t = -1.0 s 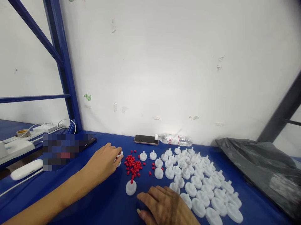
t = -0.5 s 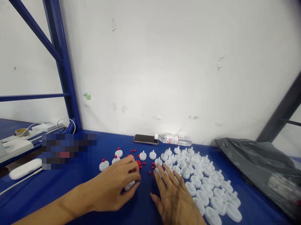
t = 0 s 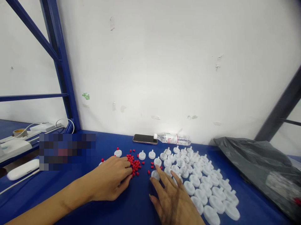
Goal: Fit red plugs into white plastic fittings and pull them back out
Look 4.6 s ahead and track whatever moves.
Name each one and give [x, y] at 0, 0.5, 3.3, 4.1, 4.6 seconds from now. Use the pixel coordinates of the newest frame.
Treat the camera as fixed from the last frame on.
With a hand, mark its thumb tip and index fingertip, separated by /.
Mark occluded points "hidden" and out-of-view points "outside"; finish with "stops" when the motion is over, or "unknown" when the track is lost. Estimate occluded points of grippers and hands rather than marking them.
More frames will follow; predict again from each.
white plastic fitting: [155, 176] [153, 184] [144, 192] [131, 191] hidden
left hand: [130, 175]/[126, 183] [130, 176]/[131, 179] [147, 207]/[152, 180] [137, 188]/[142, 192] [121, 184]/[136, 183]
right hand: [151, 187]/[149, 178] [153, 189]/[148, 183] [153, 183]/[144, 194] [154, 181]/[148, 184] [156, 183]/[151, 185]

